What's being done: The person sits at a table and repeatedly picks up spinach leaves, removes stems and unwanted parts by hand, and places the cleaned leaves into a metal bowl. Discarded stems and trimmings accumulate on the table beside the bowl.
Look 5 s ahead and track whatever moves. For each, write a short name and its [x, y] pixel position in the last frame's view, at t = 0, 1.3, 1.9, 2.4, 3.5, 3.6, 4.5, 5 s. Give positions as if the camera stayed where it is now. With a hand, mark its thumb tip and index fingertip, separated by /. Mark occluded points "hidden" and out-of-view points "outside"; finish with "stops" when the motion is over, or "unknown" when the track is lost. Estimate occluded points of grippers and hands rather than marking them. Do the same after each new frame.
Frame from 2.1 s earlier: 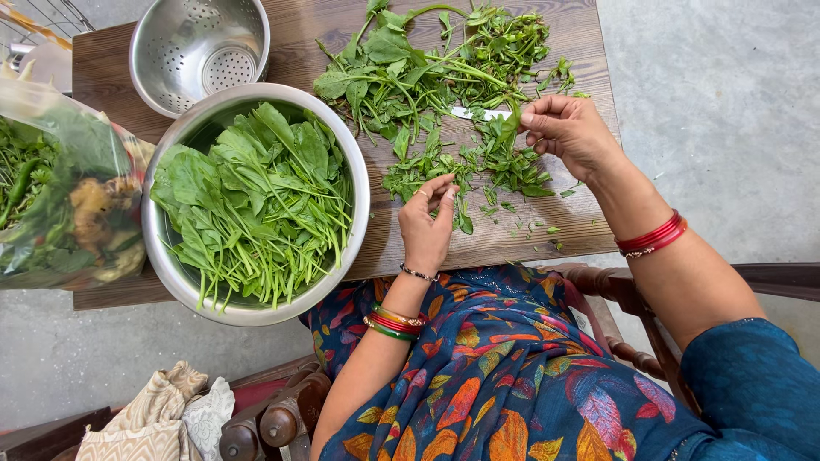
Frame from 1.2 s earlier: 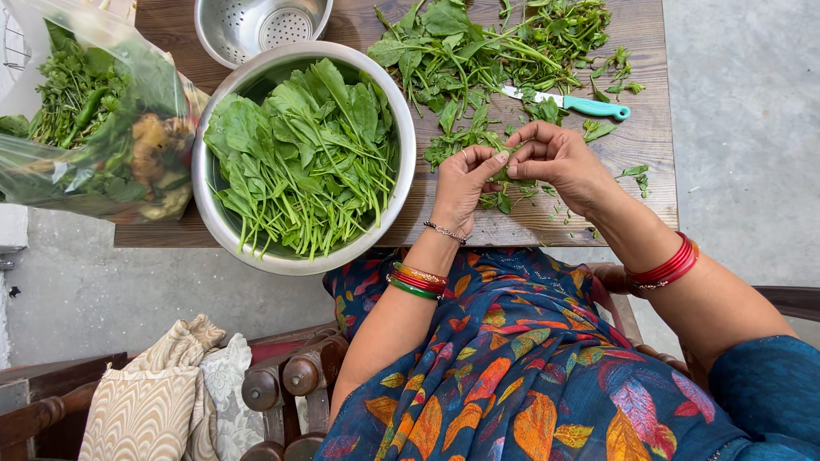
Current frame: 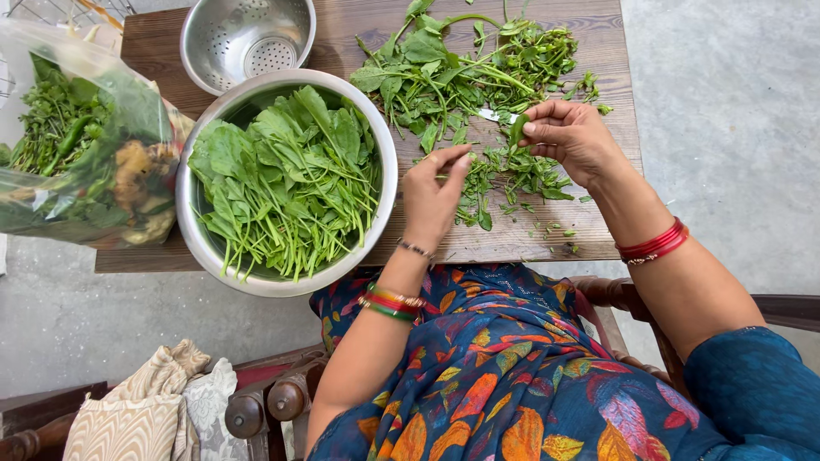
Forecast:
left hand: [469, 159]/[469, 144] [505, 201]/[508, 175] [470, 182]/[464, 155] [490, 172]/[491, 164] [440, 189]/[431, 183] [441, 185]/[436, 182] [467, 186]/[464, 163] [452, 182]/[438, 151]
right hand: [526, 125]/[525, 118] [573, 146]/[565, 135] [530, 172]/[531, 163] [501, 183]/[498, 171] [540, 143]/[534, 133] [546, 137]/[545, 129] [479, 214]/[484, 201] [519, 150]/[529, 141]

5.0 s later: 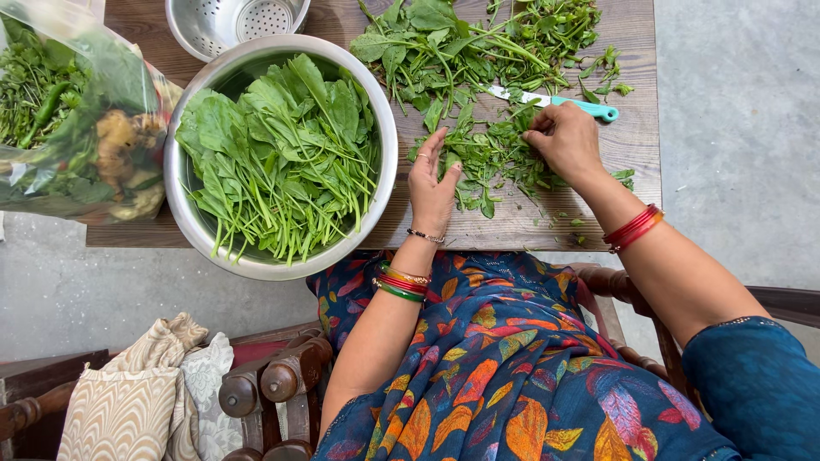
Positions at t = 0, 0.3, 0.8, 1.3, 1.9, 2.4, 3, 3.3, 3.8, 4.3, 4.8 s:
thin spinach sprig: hidden hidden hidden hidden hidden hidden hidden hidden [510, 151] [493, 166] [484, 169]
left hand: [457, 167]/[443, 133] [467, 158]/[465, 139] [444, 136]/[435, 114] [325, 164]/[302, 137] [456, 176]/[454, 158] [443, 167]/[448, 149] [469, 170]/[468, 155] [470, 169]/[469, 164] [478, 171]/[479, 163] [489, 167]/[488, 158] [475, 172]/[476, 161]
right hand: [528, 134]/[539, 125] [527, 140]/[530, 137] [537, 110]/[541, 106] [565, 173]/[568, 152] [511, 162]/[504, 151] [557, 123]/[560, 102] [504, 169]/[503, 159] [545, 165]/[536, 158] [527, 155]/[523, 145] [497, 156]/[495, 152] [502, 166]/[496, 159]

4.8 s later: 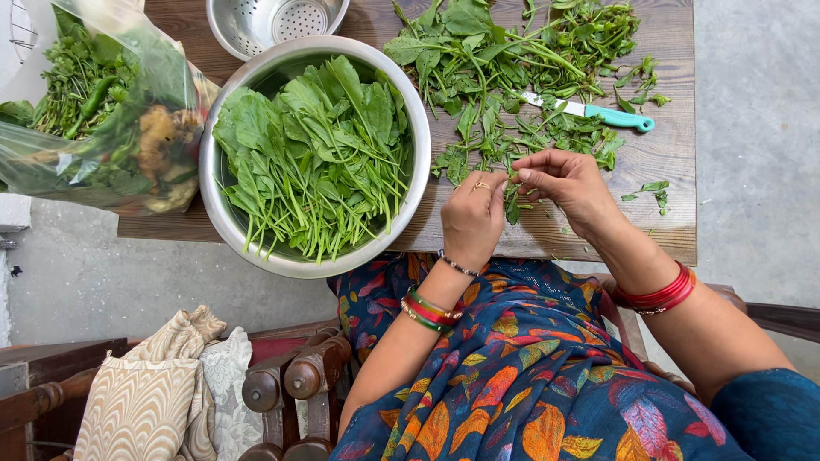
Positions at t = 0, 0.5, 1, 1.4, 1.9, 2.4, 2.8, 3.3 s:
light green spinach leaf: [466, 120] [466, 120] [476, 118] [509, 133] [488, 153] hidden hidden hidden
left hand: [502, 180]/[505, 170] [327, 177]/[320, 150] [477, 183]/[464, 154] [508, 155]/[515, 148] [479, 177]/[482, 166] [323, 181]/[288, 167] [482, 199]/[471, 167] [500, 200]/[495, 172]
right hand: [529, 175]/[522, 167] [534, 158]/[520, 148] [495, 112]/[491, 104] [529, 127]/[529, 113] [506, 155]/[503, 112] [511, 113]/[512, 88] [619, 130]/[617, 115] [557, 117]/[558, 106]

